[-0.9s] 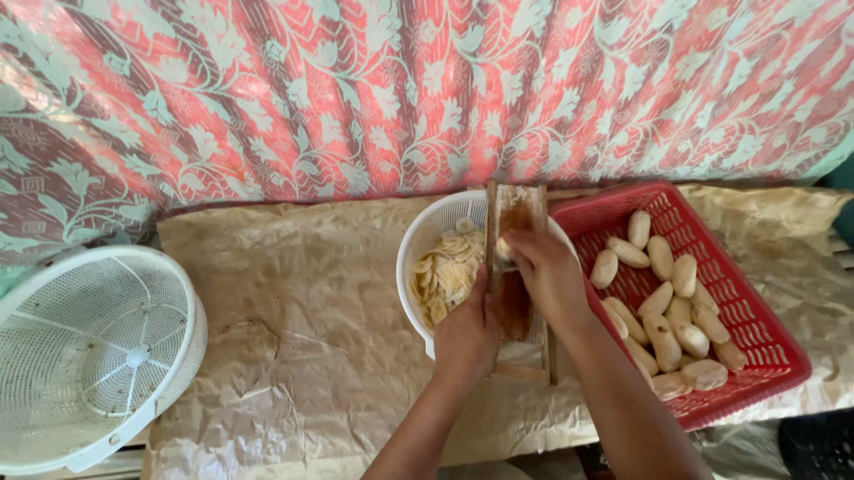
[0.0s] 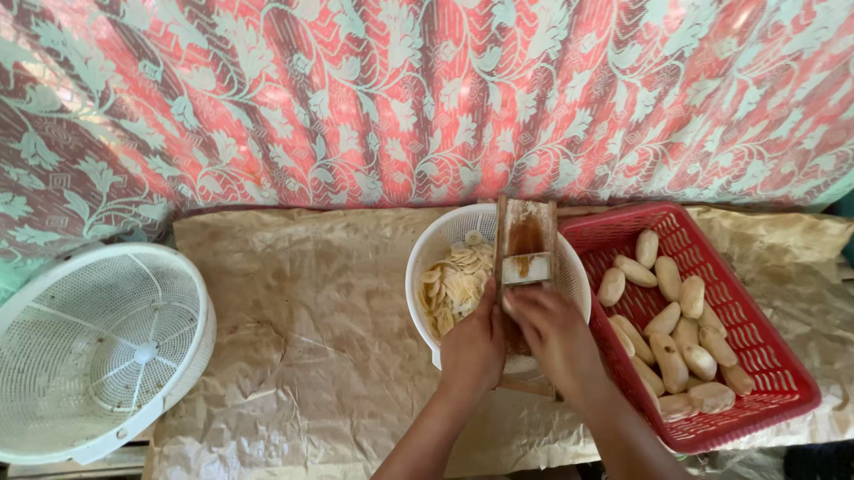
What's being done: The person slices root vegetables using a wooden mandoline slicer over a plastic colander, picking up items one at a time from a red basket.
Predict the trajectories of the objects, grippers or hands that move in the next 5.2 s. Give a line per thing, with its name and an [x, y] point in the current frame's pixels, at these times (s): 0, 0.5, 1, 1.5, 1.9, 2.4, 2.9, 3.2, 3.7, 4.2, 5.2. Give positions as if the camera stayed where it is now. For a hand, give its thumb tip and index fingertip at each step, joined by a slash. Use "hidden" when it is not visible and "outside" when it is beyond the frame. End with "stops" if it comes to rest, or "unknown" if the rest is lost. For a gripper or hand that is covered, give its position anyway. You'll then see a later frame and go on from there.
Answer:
peeled pale vegetable piece: [508, 301] [514, 264] [520, 238] [516, 254] [513, 319] [514, 268] [517, 253] [513, 270] [518, 267] [517, 297] [522, 259]
right hand: [522, 319]/[511, 297] [524, 268]/[515, 252] [526, 247]/[520, 233] [524, 258]/[517, 245] [520, 328]/[512, 307] [522, 274]/[517, 255] [522, 261]/[520, 242] [519, 278]/[518, 258] [518, 279]/[522, 257] [518, 311]/[518, 291] [524, 270]/[527, 250]

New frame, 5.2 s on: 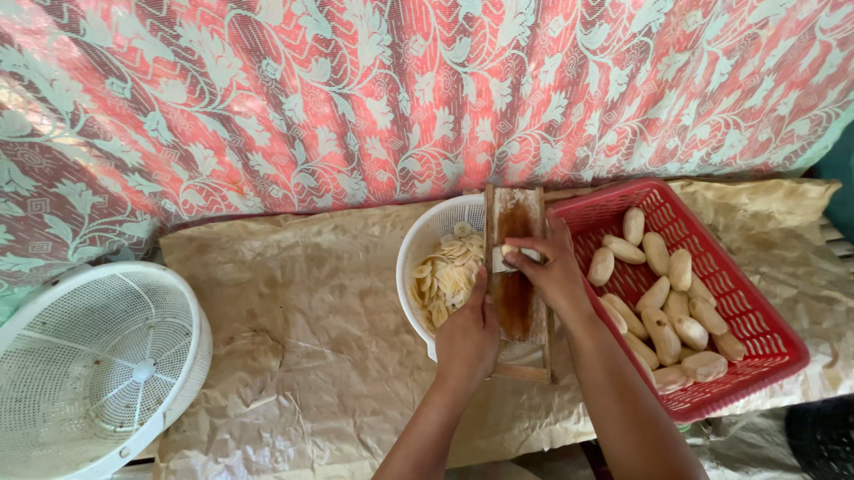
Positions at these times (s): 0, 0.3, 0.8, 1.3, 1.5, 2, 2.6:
peeled pale vegetable piece: [508, 249] [501, 293] [502, 290] [508, 254] [511, 278] [523, 255] [510, 258]
right hand: [511, 260]/[514, 240] [505, 306]/[503, 289] [508, 300]/[506, 285] [508, 261]/[512, 243] [514, 282]/[515, 266] [522, 261]/[526, 243] [514, 265]/[516, 250]

